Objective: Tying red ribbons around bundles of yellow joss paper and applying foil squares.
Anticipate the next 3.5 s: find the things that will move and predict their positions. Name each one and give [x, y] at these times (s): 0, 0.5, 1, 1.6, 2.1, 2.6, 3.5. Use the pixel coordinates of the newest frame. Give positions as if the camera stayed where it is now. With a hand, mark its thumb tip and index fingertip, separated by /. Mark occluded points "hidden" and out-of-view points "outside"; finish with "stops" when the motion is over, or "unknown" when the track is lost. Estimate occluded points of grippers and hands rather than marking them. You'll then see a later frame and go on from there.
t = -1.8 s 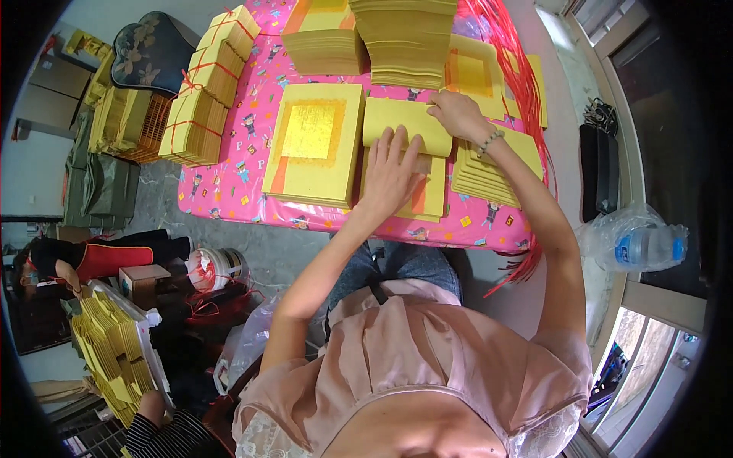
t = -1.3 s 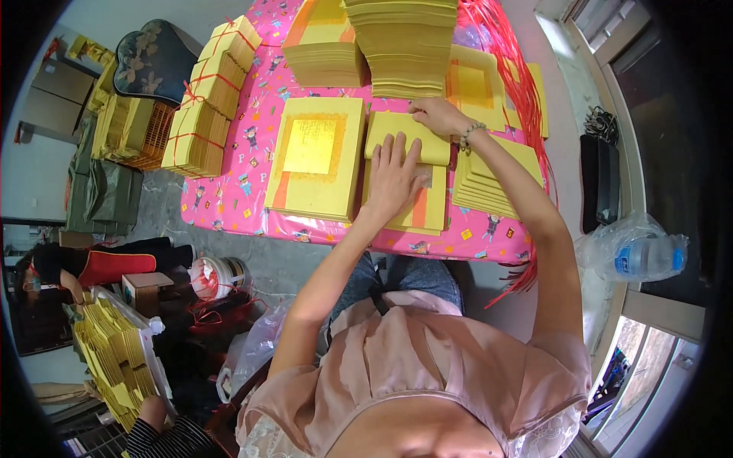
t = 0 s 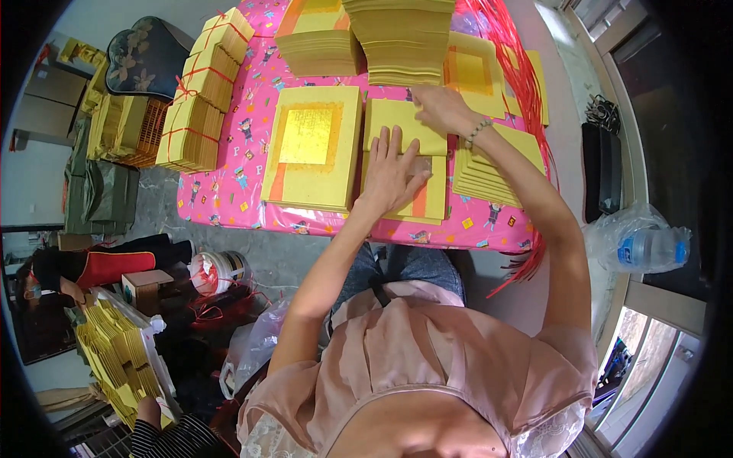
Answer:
sheaf of yellow joss paper with silver foil: [405, 126] [407, 126] [408, 125] [413, 82] [501, 106] [499, 150] [495, 151]
left hand: [426, 174]/[414, 141] [422, 176]/[407, 139] [413, 165]/[402, 133] [414, 84]/[348, 66] [467, 110]/[452, 83] [474, 155]/[460, 132] [474, 157]/[453, 132]
right hand: [416, 103]/[418, 97] [435, 155]/[433, 148] [426, 152]/[430, 135] [444, 114]/[452, 104] [528, 126]/[542, 108] [520, 167]/[533, 154] [516, 167]/[520, 151]

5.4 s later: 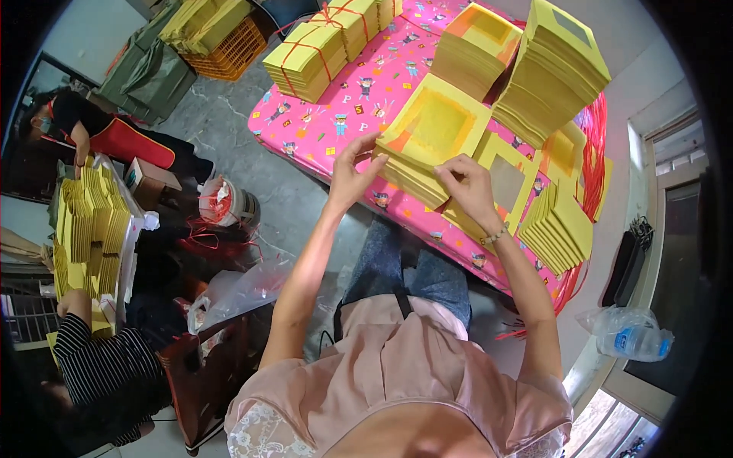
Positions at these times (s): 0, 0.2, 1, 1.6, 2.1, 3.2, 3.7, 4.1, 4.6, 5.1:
sheaf of yellow joss paper with gold foil: [433, 124] [434, 125] [433, 126] [437, 125] [444, 109] stops
left hand: [383, 155]/[378, 133] [387, 153]/[380, 130] [383, 152]/[378, 132] [393, 151]/[380, 115] [447, 148]/[454, 113] [447, 149]/[452, 115] [449, 151]/[454, 120] [441, 149]/[448, 122] [441, 150]/[449, 122] [435, 143]/[439, 112]
right hand: [438, 171]/[438, 171] [437, 169]/[438, 169] [436, 168]/[438, 171] [439, 166]/[442, 169] [473, 97]/[477, 107] [460, 96]/[458, 97] [460, 98]/[460, 97] [444, 151]/[454, 123] [438, 167]/[452, 131] [438, 164]/[444, 132]

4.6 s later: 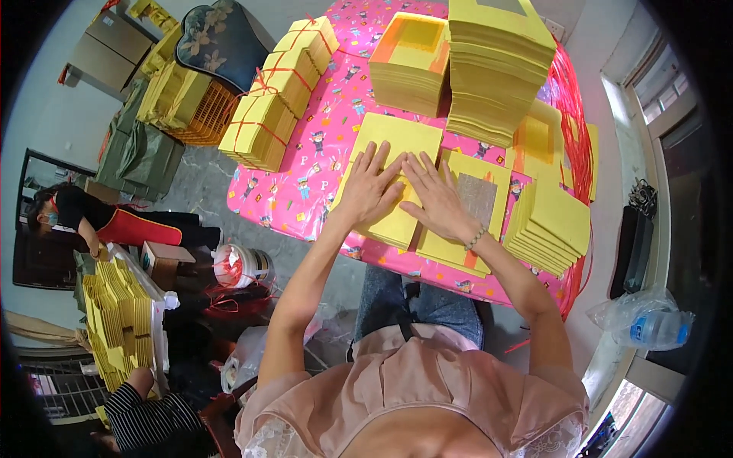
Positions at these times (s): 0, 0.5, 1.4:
left hand: [401, 186]/[402, 154] [394, 180]/[391, 146] [372, 139]/[341, 128]
right hand: [401, 206]/[407, 164] [400, 201]/[399, 167] [401, 169]/[401, 159]

